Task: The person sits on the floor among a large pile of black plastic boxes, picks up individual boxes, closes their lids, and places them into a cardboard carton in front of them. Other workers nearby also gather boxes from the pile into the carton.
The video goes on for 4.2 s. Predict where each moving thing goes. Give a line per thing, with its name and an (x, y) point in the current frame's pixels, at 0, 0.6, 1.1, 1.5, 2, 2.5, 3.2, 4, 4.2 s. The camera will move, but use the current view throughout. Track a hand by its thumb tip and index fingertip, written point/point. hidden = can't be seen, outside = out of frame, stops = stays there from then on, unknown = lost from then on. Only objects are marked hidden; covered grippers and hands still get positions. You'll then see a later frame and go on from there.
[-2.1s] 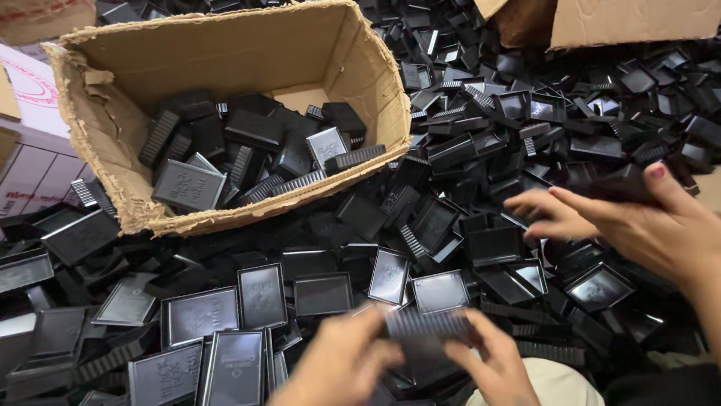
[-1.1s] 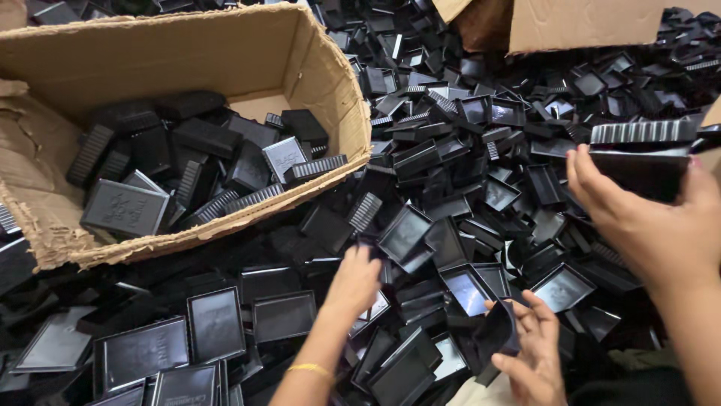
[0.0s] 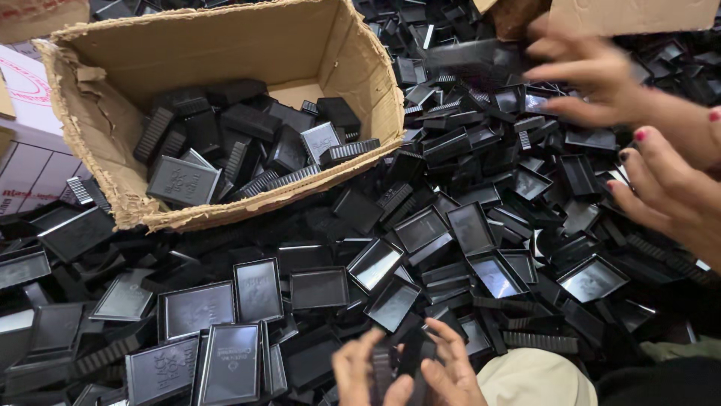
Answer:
black plastic box: (401, 363) (422, 356) (239, 100) (204, 123) stops
black plastic box: hidden hidden hidden (378, 267) (346, 326) (288, 355) (384, 373) (370, 290) (255, 112)
left hand: (410, 382)/(379, 339) (405, 370)/(400, 345) (316, 215)/(298, 198) (378, 298)/(369, 272) (334, 349)/(327, 285) (261, 336)/(278, 308) (378, 382)/(381, 355) (332, 308)/(328, 276) (298, 256)/(305, 230)
right hand: (424, 366)/(430, 325) (439, 353)/(428, 317) (453, 366)/(428, 318) (454, 370)/(447, 310) (433, 391)/(420, 336) (434, 388)/(410, 367) (417, 386)/(402, 340) (418, 349)/(419, 308) (418, 320)/(403, 299)

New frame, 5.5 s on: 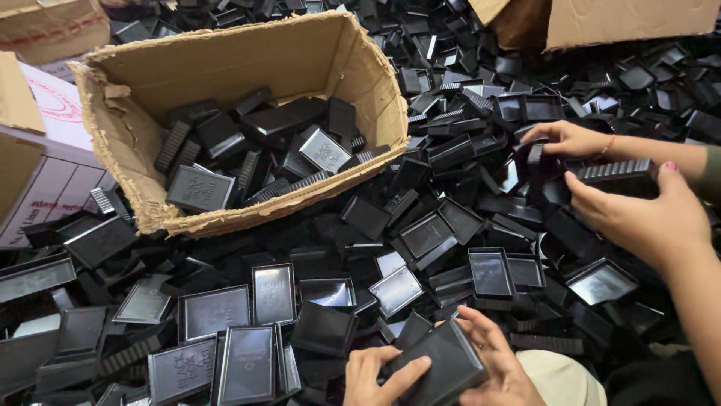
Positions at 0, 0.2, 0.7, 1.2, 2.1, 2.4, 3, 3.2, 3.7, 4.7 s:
black plastic box: (437, 367) (435, 366) (428, 361) (247, 113) (246, 98) stops
black plastic box: hidden hidden hidden (325, 330) (285, 320) (418, 350) (412, 358) (424, 359) (409, 365) (422, 362)
left hand: (414, 388)/(423, 361) (407, 381)/(423, 363) (408, 387)/(396, 348) (334, 247)/(335, 218) (288, 329)/(286, 302) (421, 376)/(396, 332) (423, 392)/(404, 360) (431, 396)/(413, 361) (413, 393)/(400, 360) (400, 387)/(392, 358)
right hand: (464, 401)/(461, 310) (462, 403)/(460, 313) (446, 371)/(445, 329) (470, 369)/(435, 319) (447, 343)/(440, 319) (442, 331)/(431, 297) (445, 343)/(430, 317) (454, 336)/(436, 312) (448, 365)/(428, 321) (447, 349)/(440, 324)

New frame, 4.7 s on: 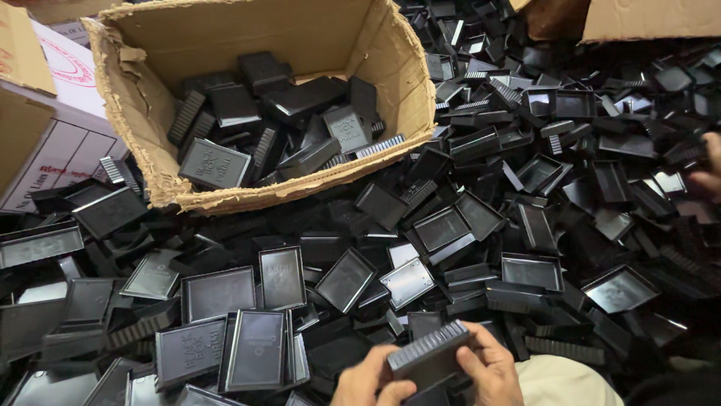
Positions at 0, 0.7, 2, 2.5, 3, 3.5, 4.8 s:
black plastic box: (426, 325) (427, 339) (434, 374) (439, 361) (436, 353) (314, 86) hidden
black plastic box half: hidden hidden hidden hidden hidden (478, 343) (461, 329)
left hand: (405, 380)/(399, 350) (364, 310)/(358, 253) outside/(423, 353) (434, 394)/(417, 347) (419, 388)/(399, 340) (348, 207)/(327, 174) (315, 344)/(265, 300)
right hand: (454, 345)/(448, 319) (413, 372)/(431, 311) (460, 401)/(457, 313) (467, 343)/(447, 320) (464, 351)/(457, 333) (430, 377)/(422, 343) (477, 378)/(493, 308)

